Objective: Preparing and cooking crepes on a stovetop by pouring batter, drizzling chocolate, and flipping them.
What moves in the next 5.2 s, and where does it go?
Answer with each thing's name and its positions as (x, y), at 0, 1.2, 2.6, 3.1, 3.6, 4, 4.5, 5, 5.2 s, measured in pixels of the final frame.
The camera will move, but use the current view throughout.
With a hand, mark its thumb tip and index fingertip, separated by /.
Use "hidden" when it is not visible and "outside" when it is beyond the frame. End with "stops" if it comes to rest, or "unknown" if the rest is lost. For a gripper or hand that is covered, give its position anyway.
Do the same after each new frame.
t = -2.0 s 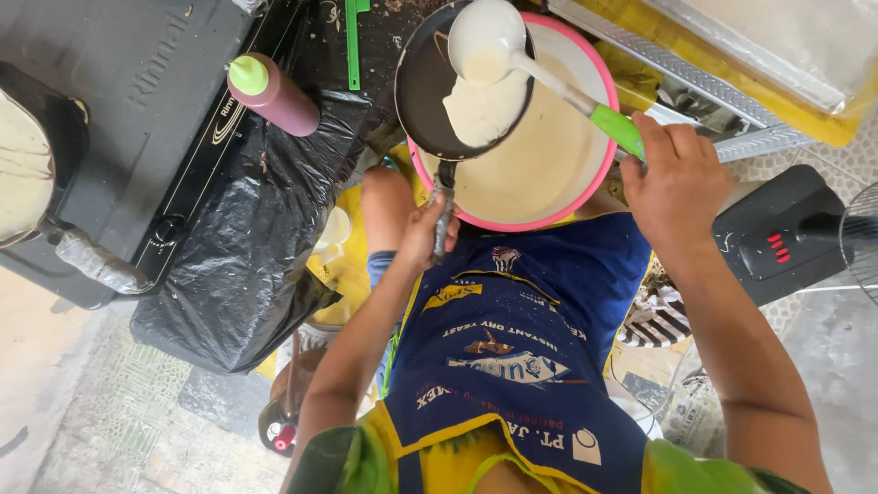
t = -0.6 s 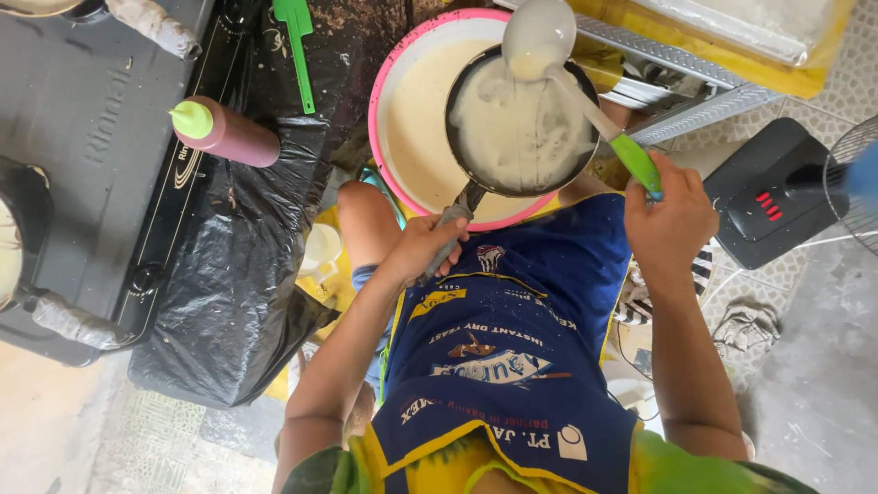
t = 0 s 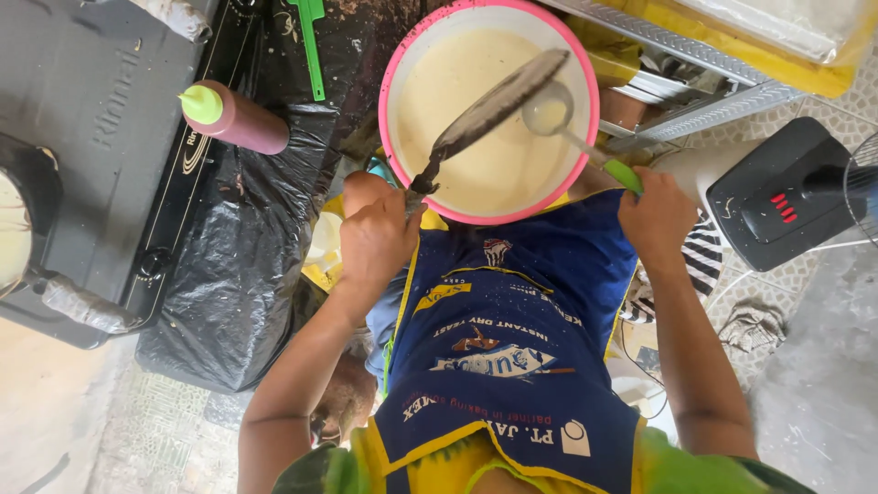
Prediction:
black crepe pan with wrapped handle: (499, 104) (391, 141) hidden hidden (23, 227) stops
black crepe pan with wrapped handle: (11, 233) (11, 233) outside outside outside (124, 258) (390, 154) (531, 153) (515, 142)
ladle with green handle: (584, 145) hidden (574, 209) stops
chocolate squeeze bottle with green cap: (236, 119) (236, 119) (236, 119) (236, 119) (236, 119) (236, 119) (478, 160) (616, 187) (618, 224)
left hand: (426, 207)/(396, 208) (326, 269)/(309, 263) (279, 283)/(313, 280) (322, 233)/(348, 238) (499, 176)/(464, 133) (286, 356)/(279, 355) (392, 277)/(391, 294) (486, 257)/(476, 275) (470, 253)/(462, 273)
right hand: (629, 193)/(635, 173) (271, 269)/(280, 248) (841, 12)/outside (857, 21)/outside (510, 92)/(474, 125) (256, 168)/(254, 73) (435, 186)/(453, 120) (572, 205)/(610, 160) (570, 226)/(597, 179)

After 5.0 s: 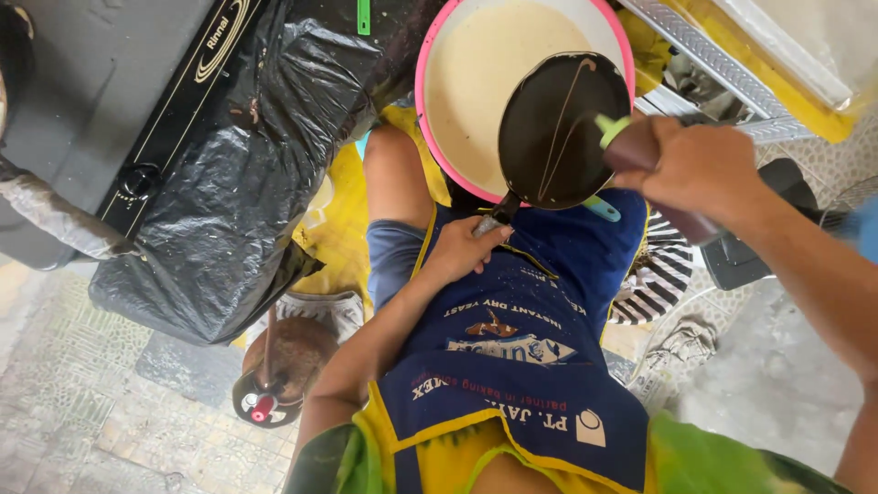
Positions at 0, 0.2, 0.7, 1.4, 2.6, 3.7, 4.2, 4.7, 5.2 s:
black crepe pan with wrapped handle: (565, 130) (555, 113) outside (481, 101) (495, 37) (579, 91) (610, 77) (517, 33) (579, 89)
ladle with green handle: (598, 207) (596, 202) (590, 188) (582, 168) (635, 48) (637, 99) (661, 86) (638, 130) (590, 179)
chocolate squeeze bottle with green cap: (658, 176) (653, 213) (288, 41) (272, 55) stops
left hand: (508, 227)/(492, 244) (496, 219)/(481, 239) (251, 271)/(268, 275) (441, 205)/(427, 224) (445, 136)/(450, 165) (514, 168)/(497, 187) (540, 200)/(536, 213) (471, 147)/(434, 155) (465, 157)/(453, 138)
right hand: (613, 186)/(654, 149) (609, 207)/(637, 166) (282, 85)/outside (608, 171)/(609, 180) (686, 132)/(695, 88) (659, 170)/(674, 139) (686, 169)/(705, 131) (684, 192)/(686, 166) (618, 216)/(613, 191)

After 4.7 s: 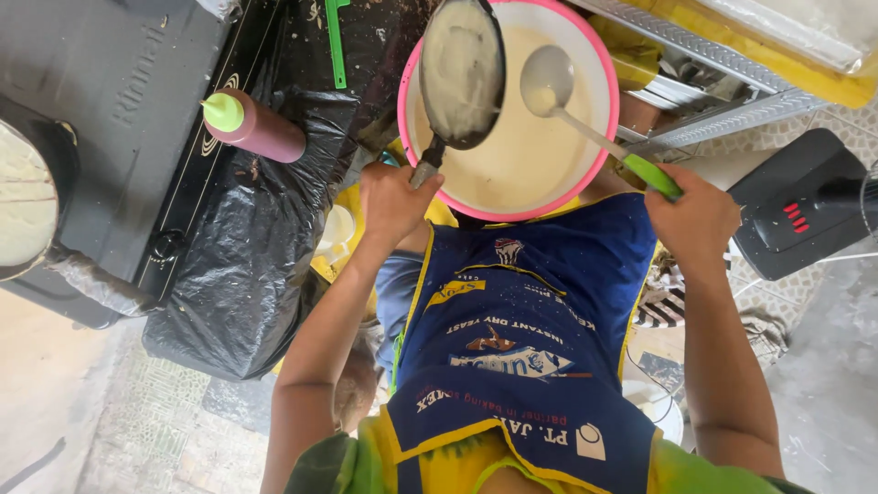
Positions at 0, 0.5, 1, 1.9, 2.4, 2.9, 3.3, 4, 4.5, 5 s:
black crepe pan with wrapped handle: (462, 71) (519, 113) (538, 117) outside outside outside stops
black crepe pan with wrapped handle: (217, 7) (217, 7) (217, 7) outside outside outside outside (130, 80) (272, 159) (553, 146)
ladle with green handle: (598, 139) (571, 190) (554, 203) (576, 213) stops
chocolate squeeze bottle with green cap: (255, 126) (255, 126) (255, 126) (255, 126) (255, 126) (255, 126) (255, 126) (328, 122) (386, 118) (643, 220)
left hand: (440, 179)/(409, 191) (427, 192)/(414, 177) (446, 198)/(429, 178) (284, 10)/(300, 31) outside (377, 95)/(410, 110) (420, 132)/(437, 137) (369, 229)/(338, 203) (334, 279)/(336, 289) (503, 246)/(496, 256)
right hand: (659, 191)/(660, 164) (606, 221)/(600, 196) (574, 219)/(567, 202) outside (731, 37)/(675, 30) (857, 50)/outside (868, 49)/outside (359, 146)/(353, 151) (337, 135)/(362, 73) (577, 235)/(621, 193)

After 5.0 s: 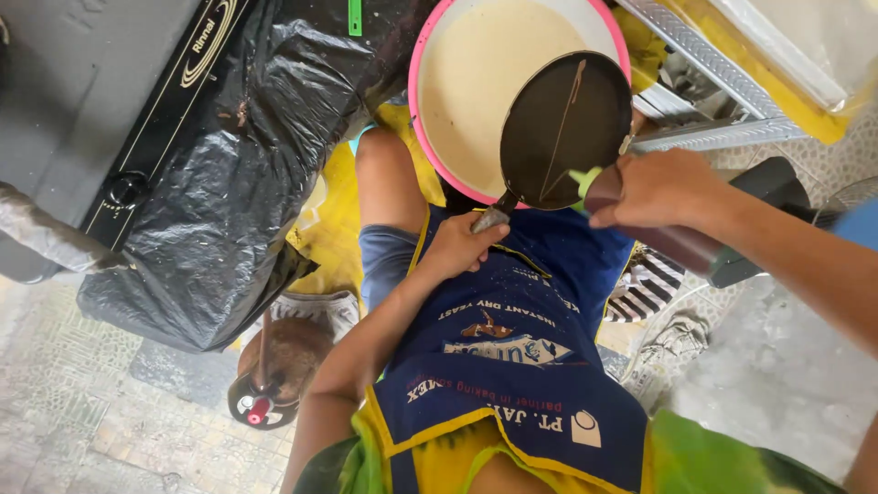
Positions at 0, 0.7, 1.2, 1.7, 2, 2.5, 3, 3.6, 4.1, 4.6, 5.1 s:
black crepe pan with wrapped handle: (565, 130) outside outside outside (684, 153) (704, 251) (714, 244) (728, 229) (700, 252) (692, 250) outside
chocolate squeeze bottle with green cap: (648, 217) (318, 38) (290, 44) (263, 49) stops
green plastic spatula: (355, 16) (355, 16) outside outside (697, 207) (668, 290) (666, 305) (688, 293) (729, 277) (711, 262) outside
left hand: (505, 228)/(495, 237) (236, 242)/(245, 240) (263, 204)/(278, 203) (429, 161)/(421, 179) (601, 230)/(580, 237) (642, 275)/(614, 277) (650, 263)/(624, 271) (666, 254)/(642, 265) (639, 268)/(614, 277) (630, 263)/(606, 277) (510, 182)/(500, 183)
right hand: (586, 225)/(630, 188) (309, 81)/outside outside (550, 13)/outside (690, 255)/(702, 240) (664, 328)/(674, 319) (655, 328)/(663, 324) (654, 323)/(665, 320) (702, 307)/(706, 304) (713, 300)/(708, 301) (680, 15)/outside

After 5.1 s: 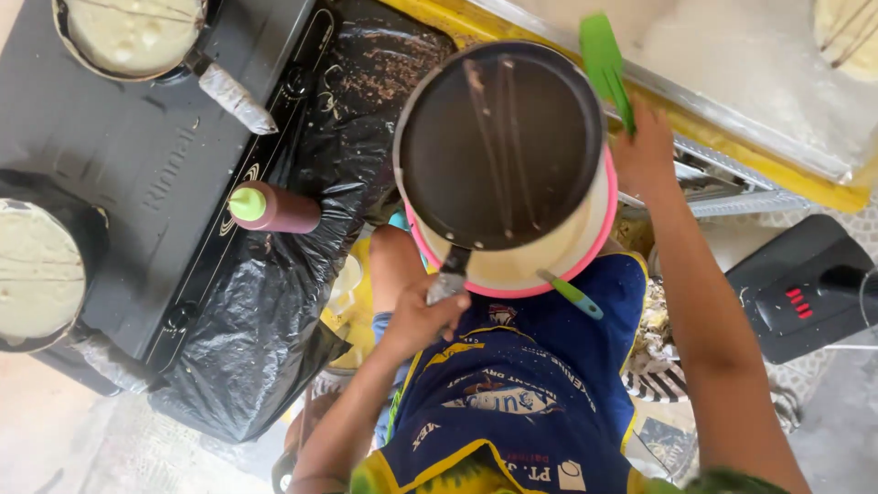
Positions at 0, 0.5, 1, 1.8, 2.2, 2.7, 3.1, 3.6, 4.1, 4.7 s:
black crepe pan with wrapped handle: (499, 145) (411, 175) (438, 205) (482, 192) (451, 170) (498, 161) (530, 220) (542, 217) (518, 213) (508, 193)
ladle with green handle: (568, 292) (552, 280) (563, 260) (564, 235) (552, 203) (547, 242) (583, 225) (613, 234) (601, 237) (593, 254)
left hand: (469, 299)/(463, 298) (401, 299)/(395, 309) (413, 306)/(410, 322) (432, 259)/(419, 284) (412, 256)/(416, 271) (465, 257)/(476, 269) (479, 281)/(470, 291) (482, 302)/(470, 318) (461, 298)/(449, 314) (435, 292)/(417, 274)
right hand: (626, 131)/(637, 98) (565, 277)/(573, 269) (587, 264)/(591, 266) (642, 281)/(638, 249) (629, 261)/(622, 228) (626, 303)/(614, 271) (631, 284)/(641, 259) (663, 304)/(676, 271) (653, 301)/(664, 274) (633, 296)/(640, 278)

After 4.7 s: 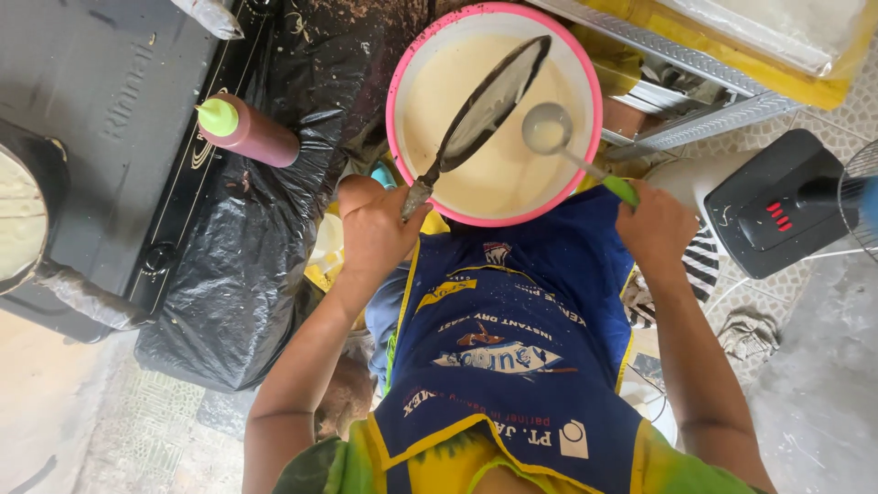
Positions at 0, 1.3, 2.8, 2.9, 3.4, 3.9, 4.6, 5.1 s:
black crepe pan with wrapped handle: (16, 217) (16, 217) outside outside outside (267, 61) (321, 167) (523, 156)
black crepe pan with wrapped handle: (494, 103) (471, 127) (16, 234) stops
ladle with green handle: (583, 165) hidden (563, 224) stops
chocolate squeeze bottle with green cap: (250, 130) (250, 130) (250, 130) (250, 130) (250, 130) (301, 137) (394, 148) (601, 215)
left hand: (428, 207)/(407, 191) (378, 259)/(360, 245) (253, 305)/(294, 307) (276, 283)/(315, 289) (330, 231)/(358, 245) (477, 209)/(439, 172) (358, 294)/(357, 319) (483, 260)/(471, 279)
right hand: (624, 203)/(631, 186) (312, 248)/(323, 234) (808, 61)/(840, 50) (822, 60)/outside (849, 53)/outside (449, 147)/(430, 173) (362, 173)/(377, 107) (570, 233)/(591, 184)

